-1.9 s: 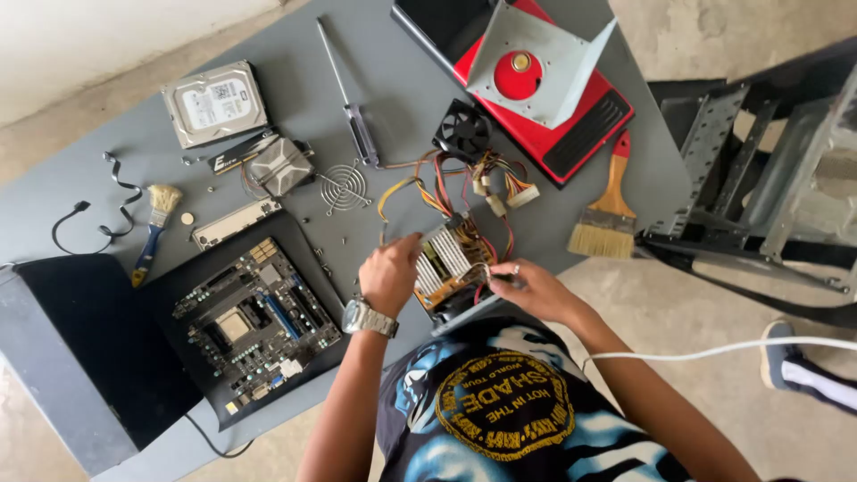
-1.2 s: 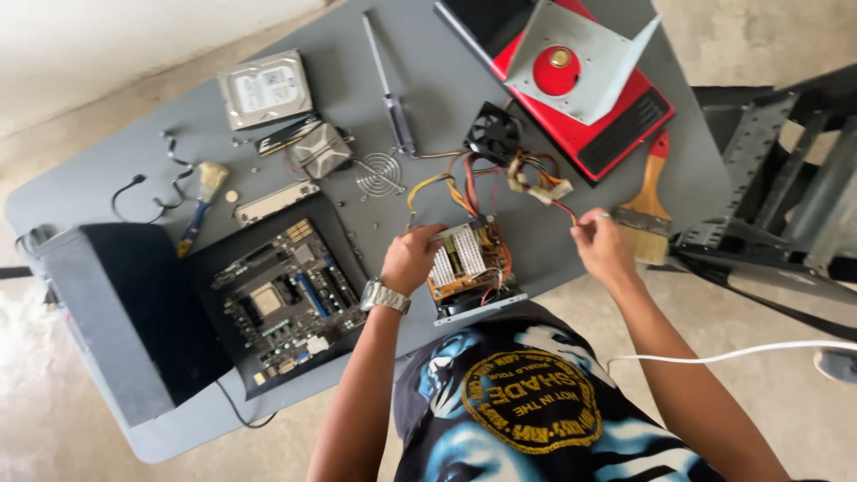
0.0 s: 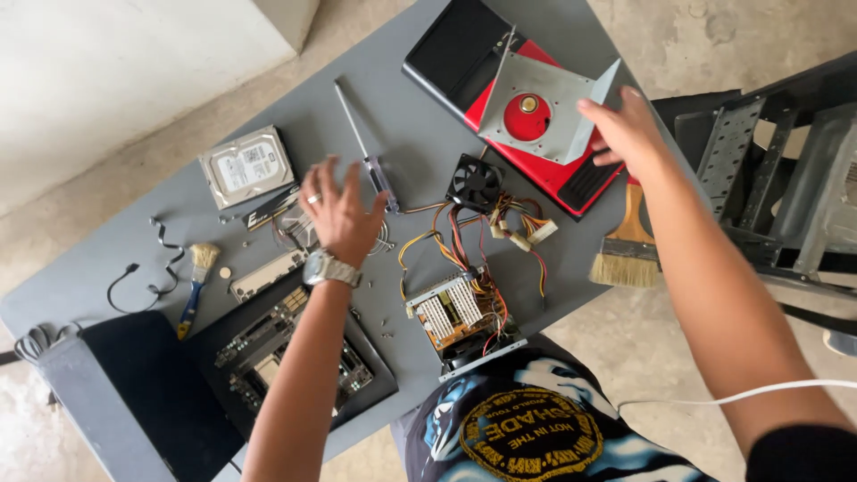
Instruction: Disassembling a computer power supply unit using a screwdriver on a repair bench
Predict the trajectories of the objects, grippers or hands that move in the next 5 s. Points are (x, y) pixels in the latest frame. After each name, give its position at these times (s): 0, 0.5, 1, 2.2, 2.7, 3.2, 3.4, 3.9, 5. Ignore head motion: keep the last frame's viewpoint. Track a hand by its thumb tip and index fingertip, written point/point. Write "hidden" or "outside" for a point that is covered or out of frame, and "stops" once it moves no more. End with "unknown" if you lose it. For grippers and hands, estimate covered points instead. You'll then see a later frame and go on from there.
grey metal power supply cover: (542, 110) (710, 146) (770, 236) (492, 295) (485, 294) (464, 298) (468, 295) (466, 299) (475, 297)
black cooling fan: (474, 183) (481, 177) (500, 228) (478, 302) (475, 292) (465, 301) (470, 296) (469, 299) (477, 296)
left hand: (387, 193)/(359, 164) (472, 181)/(452, 157) (486, 241)/(472, 224) (471, 342)/(450, 306) (493, 359)/(481, 321) (482, 343)/(467, 318) (486, 350)/(470, 321) (493, 358)/(474, 319) (446, 406)/(458, 381)
right hand: (579, 102)/(607, 94) (710, 210)/(708, 181) (755, 289)/(749, 295) (530, 351)/(549, 313) (523, 340)/(529, 324) (556, 286)/(534, 284) (504, 274)/(501, 238) (476, 274)/(469, 256) (478, 284)/(460, 263)

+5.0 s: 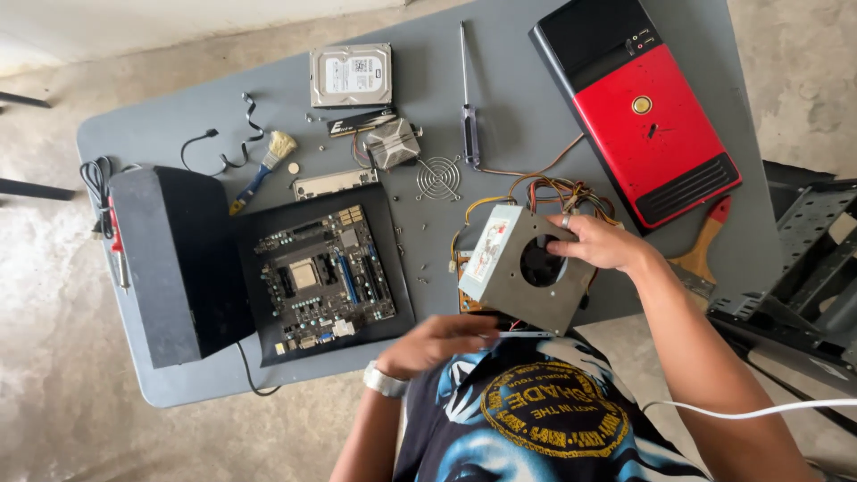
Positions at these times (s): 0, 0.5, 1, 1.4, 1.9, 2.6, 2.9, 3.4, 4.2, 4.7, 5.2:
grey metal power supply cover: (528, 268) (519, 276) (522, 276) (520, 293) stops
black cooling fan: (541, 261) (528, 272) (530, 268) (525, 283) (516, 291) (517, 289) (517, 289) (517, 290) (524, 290) stops
round wire fan grille: (438, 177) (441, 175) (427, 193) (509, 281) (516, 292) (519, 290) (519, 290) (517, 291) (518, 292) (525, 289) (525, 289)
left hand: (486, 344)/(498, 329) (460, 189)/(410, 172) (433, 196)/(405, 182) (496, 273)/(487, 273) (510, 282)/(457, 231) (518, 286)/(473, 229) (517, 283)/(477, 232) (516, 282)/(477, 233) (512, 294)/(466, 236) (414, 294)/(410, 278) (420, 263)/(417, 264)
right hand: (544, 251)/(530, 228) (525, 254)/(515, 240) (528, 252)/(525, 232) (512, 248)/(512, 246) (512, 280)/(505, 253) (516, 279)/(507, 252) (514, 277)/(507, 252) (512, 280)/(508, 250) (501, 281)/(503, 252) (622, 217)/(623, 207) (635, 272)/(641, 264)

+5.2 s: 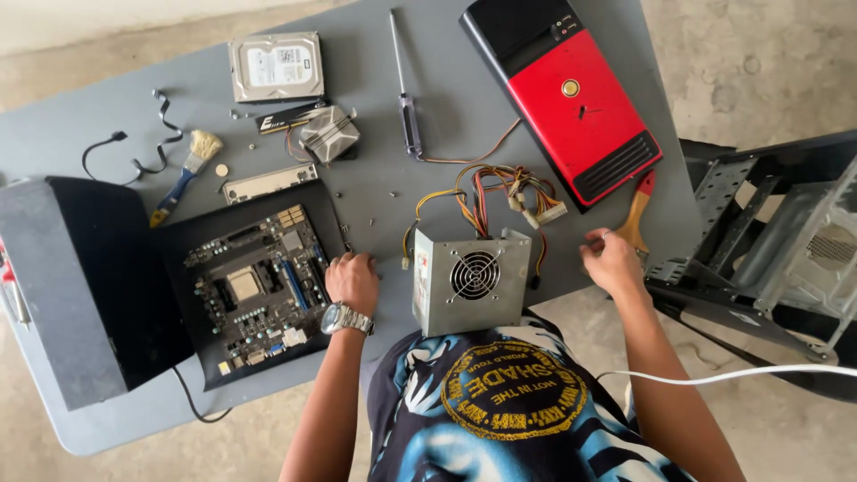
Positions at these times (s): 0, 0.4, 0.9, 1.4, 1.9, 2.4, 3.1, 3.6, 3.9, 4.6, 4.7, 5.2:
grey metal power supply cover: (470, 281) (470, 281) (470, 281) (470, 281) (470, 281) (470, 281) (470, 281) (470, 281) (475, 284) (466, 293) stops
round wire fan grille: (474, 274) (474, 274) (474, 274) (474, 274) (474, 274) (474, 274) (474, 274) (474, 274) (476, 276) (468, 286) stops
long screwdriver with clear purple handle: (404, 91) (404, 91) (406, 88) (616, 139) (640, 232) (652, 247) (658, 250) (651, 254) (676, 214) (537, 212) (517, 203) (462, 233)
small silver screw: hidden hidden hidden (405, 270) (468, 266) (479, 274) (485, 269) (522, 270) (538, 270) hidden hidden hidden
left hand: (374, 262)/(371, 264) (366, 282)/(363, 279) (356, 349)/(360, 342) (397, 280)/(400, 268) (461, 280)/(466, 263) (473, 286)/(477, 271) (476, 274)/(480, 270) (528, 293)/(528, 256) (482, 277)/(441, 204) (467, 290)/(413, 236) (467, 294)/(415, 236) (459, 296)/(410, 238)
right hand: (581, 249)/(585, 241) (552, 182)/(535, 151) (434, 128)/(404, 128) (712, 98)/(662, 89) (731, 223)/(697, 194) (743, 242)/(712, 211) (738, 240)/(706, 227) (659, 223)/(637, 241) (680, 183)/(665, 210) (510, 223)/(518, 224) (483, 229)/(518, 224) (457, 267)/(459, 249)

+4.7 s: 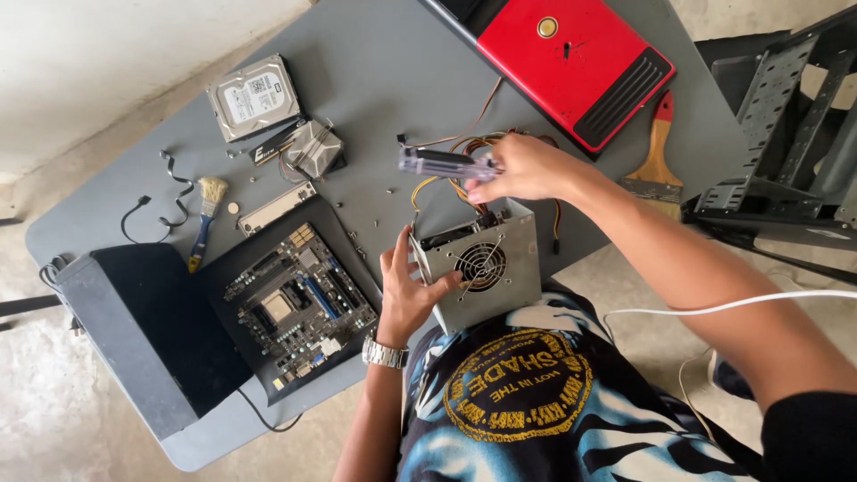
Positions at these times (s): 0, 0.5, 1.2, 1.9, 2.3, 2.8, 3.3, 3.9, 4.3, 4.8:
long screwdriver with clear purple handle: (493, 170) (454, 213) (459, 195) (459, 198) (459, 201) (459, 207) (454, 206) stops
left hand: (462, 276)/(404, 228) (456, 279)/(402, 230) (462, 264)/(402, 220) (456, 258)/(451, 233) (455, 258)/(451, 235) (459, 256)/(455, 231) (456, 258)/(449, 230) (459, 252)/(446, 229) (459, 254)/(443, 232) (457, 255)/(442, 240)
right hand: (462, 206)/(500, 192) (455, 248)/(457, 229) (465, 243)/(461, 230) (473, 239)/(461, 231) (474, 238)/(461, 230) (475, 236)/(467, 231) (456, 234)/(466, 228) (455, 237)/(455, 231) stops

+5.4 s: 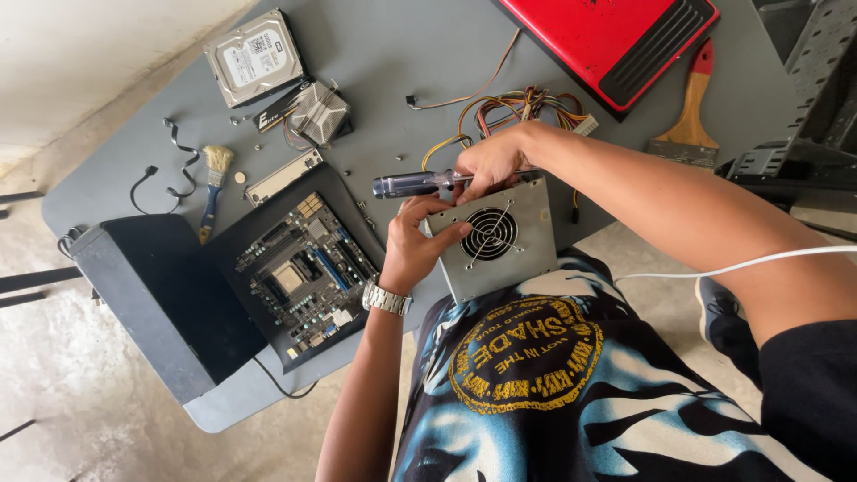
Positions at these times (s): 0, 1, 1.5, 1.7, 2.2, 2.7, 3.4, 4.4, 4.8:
long screwdriver with clear purple handle: (458, 178) (458, 180) (455, 182) (456, 183) (455, 183) (458, 183) (569, 125) (530, 262) (516, 264)
right hand: (460, 209)/(468, 204) (461, 214)/(469, 208) (457, 214)/(472, 208) (456, 214)/(474, 207) (459, 215)/(477, 207) (459, 217)/(478, 207) (548, 160)/(567, 161) (486, 280)/(513, 274) (469, 277)/(462, 258)

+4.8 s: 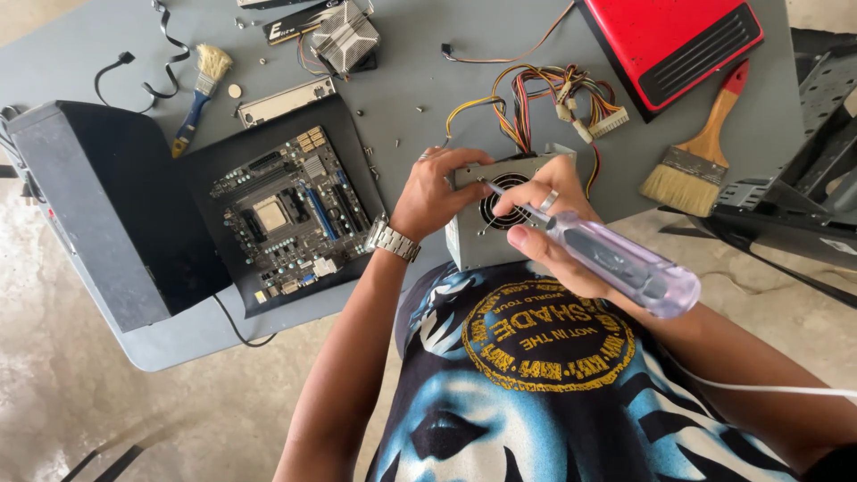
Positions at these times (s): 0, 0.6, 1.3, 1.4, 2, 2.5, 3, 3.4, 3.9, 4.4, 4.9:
grey metal power supply cover: (509, 208) (526, 213) (525, 214) (526, 213) (555, 214) (561, 218) (559, 221) (555, 218) (536, 219) (540, 221) (564, 223)
black cooling fan: (506, 199) (525, 203) (522, 208) (524, 206) (549, 205) (552, 211) (549, 212) (542, 201) (519, 188) (521, 198) (532, 230)
round wire fan grille: (506, 201) (525, 208) (522, 213) (525, 211) (551, 213) (559, 223) (552, 225) (552, 221) (533, 223) (534, 227) (558, 241)
long screwdriver with clear purple handle: (562, 228) (593, 305) (607, 311) (612, 309) (700, 297) (702, 324) (667, 349) (645, 354) (650, 335) (654, 334) (659, 386)
small silver screw: (485, 182) (507, 193) (502, 200) (505, 199) (556, 199) (551, 217) (542, 227) (519, 222) (527, 209) (546, 213) (510, 286)
left hand: (495, 191)/(493, 160) (507, 198)/(514, 169) (507, 205)/(507, 178) (506, 203)/(509, 174) (531, 206)/(540, 175) (539, 228)/(543, 188) (522, 230)/(528, 206) (514, 210)/(518, 197) (502, 190)/(477, 198) (503, 195)/(476, 204) (530, 231)/(511, 245)
right hand: (511, 232)/(500, 213) (550, 294)/(549, 271) (660, 431)/(615, 309) (665, 394)/(626, 307) (787, 397)/(725, 321) (755, 371)/(740, 319) (692, 404)/(709, 344) (675, 400)/(679, 346) (666, 389)/(687, 324) (714, 413)/(678, 363) (683, 429)/(686, 386)

